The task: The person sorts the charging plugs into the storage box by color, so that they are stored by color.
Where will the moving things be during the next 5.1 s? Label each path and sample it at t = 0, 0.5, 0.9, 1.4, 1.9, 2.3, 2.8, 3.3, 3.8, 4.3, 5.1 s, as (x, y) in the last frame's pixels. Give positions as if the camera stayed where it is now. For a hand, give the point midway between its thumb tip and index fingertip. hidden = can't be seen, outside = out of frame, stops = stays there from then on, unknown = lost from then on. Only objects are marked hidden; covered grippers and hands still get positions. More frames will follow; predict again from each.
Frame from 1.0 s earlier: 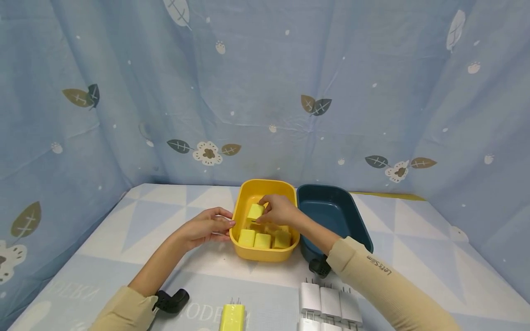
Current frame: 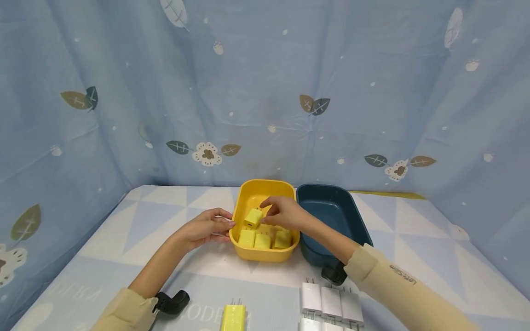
yellow charging plug: (234, 318) (234, 318) (234, 318) (234, 318) (234, 318) (232, 319) (233, 318) (241, 309) (251, 290) (260, 255) (271, 221)
right hand: (258, 216) (244, 232) (233, 281) (237, 311) (234, 320) (232, 323) (230, 323) (239, 312) (248, 294) (258, 259) (269, 224)

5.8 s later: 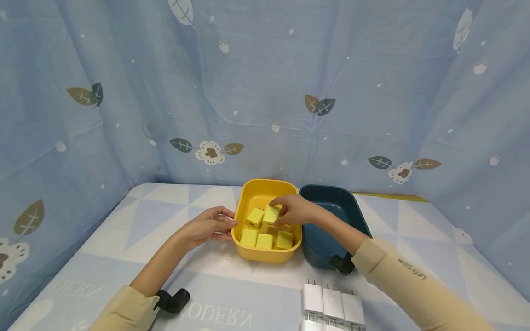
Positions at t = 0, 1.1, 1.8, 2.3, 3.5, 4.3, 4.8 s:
right hand: (269, 215) (266, 219) (274, 223) (296, 244) (352, 314) stops

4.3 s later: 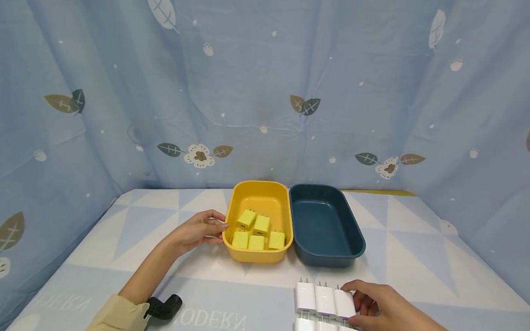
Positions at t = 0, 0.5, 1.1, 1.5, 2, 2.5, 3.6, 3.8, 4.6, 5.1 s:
white charging plug: (344, 303) (345, 301) (349, 283) (344, 260) (332, 241) (319, 238) (309, 242) stops
right hand: (342, 308) (344, 305) (351, 285) (344, 263) (333, 244) (318, 240) (313, 237) (320, 233) (341, 258) (341, 275)

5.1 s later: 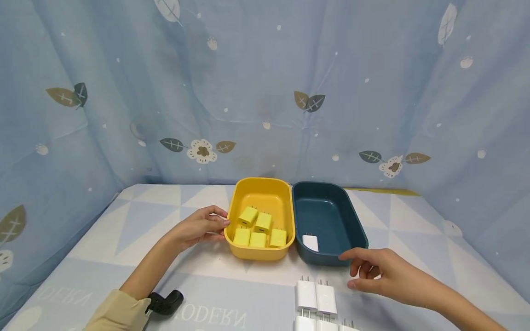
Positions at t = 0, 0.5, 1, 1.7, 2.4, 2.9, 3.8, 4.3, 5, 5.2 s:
white charging plug: (326, 299) (326, 299) (326, 299) (327, 292) (328, 292) (328, 292) (334, 284) (339, 275) (344, 248) (344, 243)
right hand: (343, 275) (329, 296) (326, 300) (325, 296) (326, 296) (326, 295) (332, 288) (338, 278) (344, 252) (344, 248)

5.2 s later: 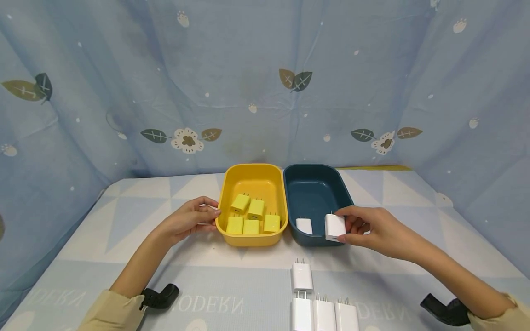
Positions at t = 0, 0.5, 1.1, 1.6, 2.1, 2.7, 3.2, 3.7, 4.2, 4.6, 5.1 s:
white charging plug: (335, 227) (332, 219) (327, 217) (324, 219) (321, 226) stops
right hand: (335, 231) (332, 222) (326, 219) (323, 220) (319, 225) (319, 226) (320, 244) (309, 272) (303, 280) stops

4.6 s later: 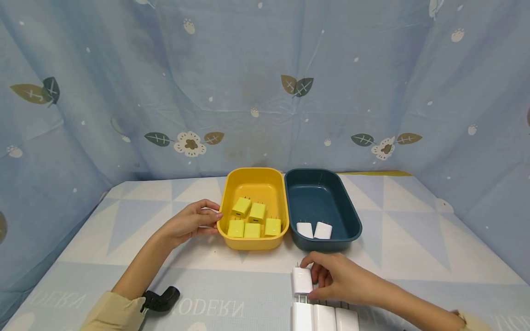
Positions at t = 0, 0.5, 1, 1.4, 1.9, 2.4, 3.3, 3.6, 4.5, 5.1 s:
white charging plug: (302, 280) (303, 281) (307, 279) (316, 271) (329, 258) (341, 236) (347, 223) (346, 223) (338, 230) (338, 230)
right hand: (302, 284) (302, 284) (307, 281) (317, 275) (329, 261) (343, 239) (350, 225) (348, 225) (348, 226) (349, 240)

